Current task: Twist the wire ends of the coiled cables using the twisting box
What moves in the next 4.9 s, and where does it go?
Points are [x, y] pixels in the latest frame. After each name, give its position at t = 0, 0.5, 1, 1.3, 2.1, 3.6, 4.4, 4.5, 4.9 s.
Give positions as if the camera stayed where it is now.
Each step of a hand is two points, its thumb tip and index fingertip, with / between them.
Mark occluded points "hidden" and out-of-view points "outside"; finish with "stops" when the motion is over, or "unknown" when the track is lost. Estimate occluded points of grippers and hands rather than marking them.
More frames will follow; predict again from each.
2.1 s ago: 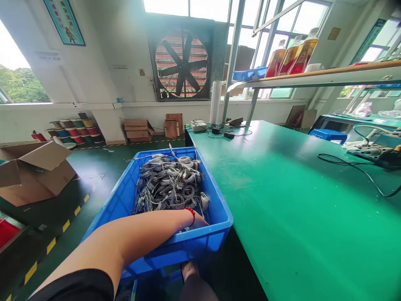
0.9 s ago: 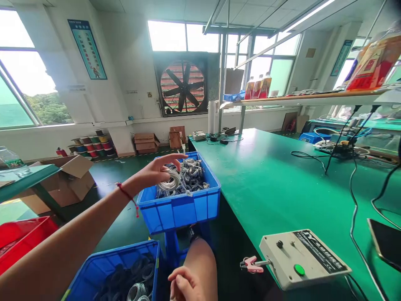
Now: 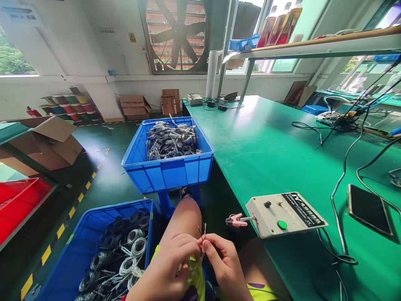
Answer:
coiled silver cable: [182, 269] [173, 253] [172, 250] [176, 249] [180, 250] [177, 247] stops
left hand: [187, 270]/[203, 264] [215, 235]/[216, 241] [219, 227]/[219, 237] [223, 232]/[222, 241] [223, 233]/[221, 242] [217, 236]/[222, 242] [224, 240]/[229, 249] [223, 240]/[227, 250] [222, 239]/[226, 249]
right hand: [203, 242]/[195, 245] [218, 229]/[211, 231] [221, 228]/[217, 229] [229, 229]/[221, 235] [227, 235]/[221, 239] [225, 231]/[220, 243] stops

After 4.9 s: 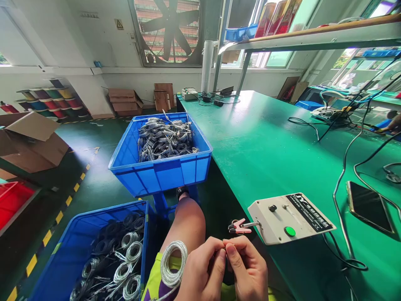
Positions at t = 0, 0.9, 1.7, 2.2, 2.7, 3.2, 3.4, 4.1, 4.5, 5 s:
coiled silver cable: [174, 263] [173, 261] [175, 259] [175, 258] [177, 256] [180, 256] [180, 257] [181, 257] [182, 256] [186, 251]
left hand: [225, 251]/[229, 261] [217, 248]/[222, 259] [216, 241]/[217, 249] [215, 241]/[217, 247] [217, 240]/[218, 247] [220, 243]/[219, 250] [224, 245]/[223, 253] [223, 245]/[222, 253] [218, 241]/[217, 251] [218, 228]/[217, 232]
right hand: [228, 243]/[223, 252] [224, 247]/[220, 252] [219, 243]/[215, 246] [221, 240]/[215, 244] [221, 244]/[218, 244] [223, 243]/[221, 245] [227, 244]/[225, 247] [224, 248]/[222, 245] [223, 244]/[217, 248] [251, 227]/[236, 220]

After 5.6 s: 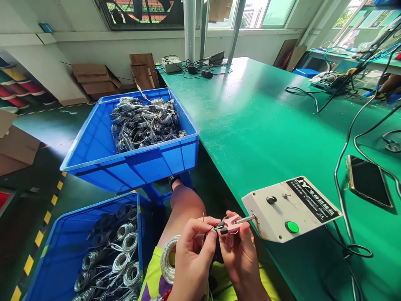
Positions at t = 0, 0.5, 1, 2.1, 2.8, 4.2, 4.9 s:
coiled silver cable: [172, 259] [171, 260] [162, 266] [159, 259] [164, 259] [160, 254] [161, 253]
left hand: [214, 230]/[213, 235] [215, 229]/[213, 233] [216, 230]/[213, 234] [215, 226]/[213, 229] [215, 224]/[211, 225] [214, 225]/[212, 227] [214, 227]/[212, 229]
right hand: [241, 222]/[229, 214] [246, 229]/[221, 222] [204, 274]/[197, 282] [200, 279]/[199, 287] [198, 263]/[199, 277] stops

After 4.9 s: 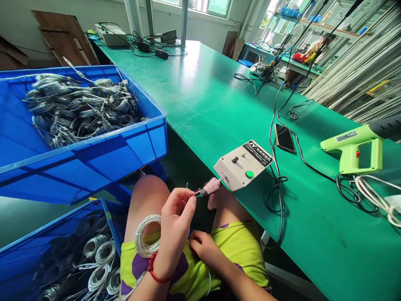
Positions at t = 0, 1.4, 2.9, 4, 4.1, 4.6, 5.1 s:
coiled silver cable: [149, 236] [156, 230] [163, 226] [164, 229] [162, 228] [160, 223] [161, 223]
left hand: [196, 195]/[194, 198] [195, 229]/[200, 225] [206, 234]/[210, 233] [198, 217]/[202, 208] [197, 215]/[200, 206] [193, 207]/[195, 202] [195, 203]/[196, 199]
right hand: [184, 239]/[189, 247] [205, 220]/[200, 225] [209, 225]/[202, 224] [205, 210]/[199, 209] [203, 209]/[198, 208] [220, 183]/[207, 198] [220, 182]/[207, 180]

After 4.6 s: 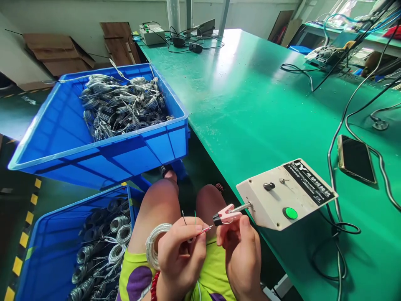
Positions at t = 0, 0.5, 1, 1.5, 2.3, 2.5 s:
left hand: [202, 233]/[205, 231] [205, 227]/[207, 226] [202, 220]/[203, 222] [207, 223]/[208, 225] stops
right hand: [242, 212]/[221, 223] [241, 211]/[225, 200] [242, 212]/[224, 201] [239, 211]/[227, 204] [242, 218]/[220, 198] [228, 229]/[223, 198]

